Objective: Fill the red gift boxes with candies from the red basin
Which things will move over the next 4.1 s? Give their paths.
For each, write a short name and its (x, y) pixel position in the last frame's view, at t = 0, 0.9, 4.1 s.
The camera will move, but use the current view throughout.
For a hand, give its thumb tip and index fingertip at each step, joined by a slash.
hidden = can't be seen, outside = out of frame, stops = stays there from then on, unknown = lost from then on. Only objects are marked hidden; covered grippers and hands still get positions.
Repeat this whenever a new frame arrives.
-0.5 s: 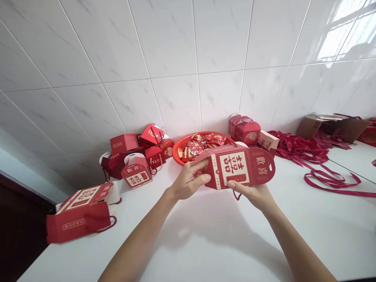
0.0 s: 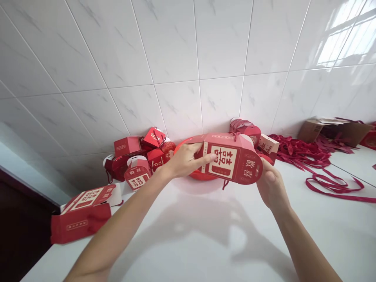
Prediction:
large flattened red gift box: (223, 161) (194, 181) (85, 211)
left hand: (217, 158)/(216, 155) (184, 189)/(182, 188) (102, 171)/(94, 174)
right hand: (266, 171)/(248, 168) (221, 176)/(214, 168) (205, 201)/(207, 202)

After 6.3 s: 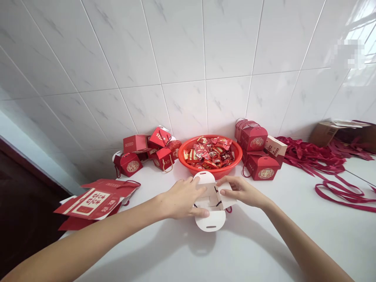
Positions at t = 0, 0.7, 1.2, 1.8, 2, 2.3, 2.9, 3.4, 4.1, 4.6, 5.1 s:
gold and red candy packet: hidden hidden hidden (213, 150) (218, 145) (214, 145) (216, 146) (219, 144) (221, 145) stops
handful of small wrapped candies: hidden hidden hidden hidden hidden hidden hidden hidden hidden (209, 157) (206, 149)
left hand: (208, 214)/(204, 197) (204, 162)/(204, 162) (207, 170)/(209, 167) (209, 150)/(208, 151) (208, 150)/(209, 152) (206, 147)/(212, 144) (212, 150)/(212, 145) (213, 168)/(214, 167) (208, 172)/(216, 172) (211, 164)/(215, 157) (206, 154)/(211, 146)
right hand: (219, 191)/(216, 190) (217, 145)/(219, 150) (210, 164)/(211, 156) (213, 154)/(218, 146) (216, 146)/(220, 143) (213, 146)/(216, 144) (221, 135)/(211, 145) (217, 144)/(219, 143) (217, 144)/(219, 141) (219, 142)/(223, 140) (217, 145)/(221, 141)

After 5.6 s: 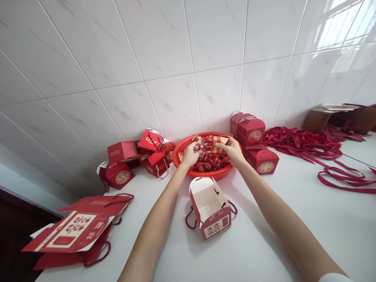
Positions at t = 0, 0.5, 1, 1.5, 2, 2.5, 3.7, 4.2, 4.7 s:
gold and red candy packet: (220, 144) (220, 144) (219, 144) (218, 144) (225, 138) (228, 142) (207, 216) (207, 216) hidden
handful of small wrapped candies: (199, 148) (197, 147) (200, 160) (199, 153) (191, 155) (195, 183) hidden hidden hidden
left hand: (201, 151)/(201, 144) (199, 149)/(199, 142) (199, 166)/(205, 160) (202, 159)/(204, 156) (197, 147)/(196, 145) (203, 165)/(208, 159) (190, 201)/(196, 183) (196, 212)/(205, 184) (204, 205)/(202, 202)
right hand: (215, 143)/(218, 138) (215, 144)/(218, 139) (214, 144)/(217, 138) (214, 145)/(216, 139) (219, 138)/(221, 134) (224, 143)/(225, 132) (207, 189)/(204, 178) (222, 219)/(221, 208) unknown

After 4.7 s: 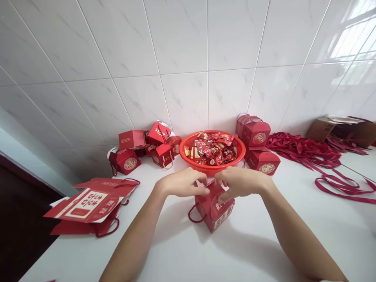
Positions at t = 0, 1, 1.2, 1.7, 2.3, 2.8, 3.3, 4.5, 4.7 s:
small red gift box with square cream label: (214, 205) (211, 198) (212, 199) (218, 192) (288, 157) (280, 150) (278, 149) (278, 146) (278, 146)
left hand: (210, 193)/(207, 191) (208, 199)/(204, 186) (208, 200)/(206, 187) (216, 166)/(216, 149) (209, 157)/(209, 153) (209, 162)/(208, 172) (209, 163)/(208, 172) unknown

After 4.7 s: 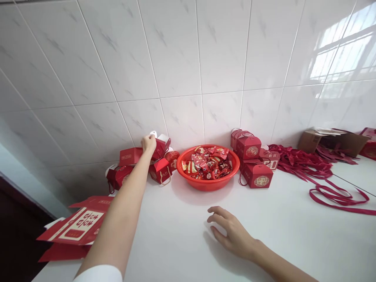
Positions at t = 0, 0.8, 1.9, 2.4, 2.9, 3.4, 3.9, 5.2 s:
red gift box with round gold emblem: (159, 146) (211, 191) (207, 214) (210, 213) stops
left hand: (160, 130)/(155, 139) (221, 189)/(212, 171) (201, 203)/(209, 197) (206, 213)/(210, 190) (201, 181)/(203, 178) (206, 180)/(205, 184) (207, 183)/(214, 180) (210, 184)/(218, 185)
right hand: (215, 228)/(207, 226) (221, 188)/(218, 189) (220, 194)/(213, 192) (229, 178)/(226, 182) (214, 182)/(209, 174) (212, 181)/(207, 175) (208, 153)/(213, 157) (219, 151)/(220, 150)

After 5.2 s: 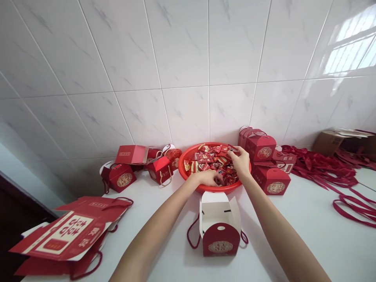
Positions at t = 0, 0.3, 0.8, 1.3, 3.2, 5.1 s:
small red wrapped candies: (218, 179) (218, 168) (209, 157) (201, 150) (208, 162) (213, 161)
left hand: (216, 187)/(225, 189) (221, 175)/(225, 169) (208, 161)/(213, 153) (201, 154)/(203, 156) (211, 169)/(210, 168) (213, 167)/(213, 168)

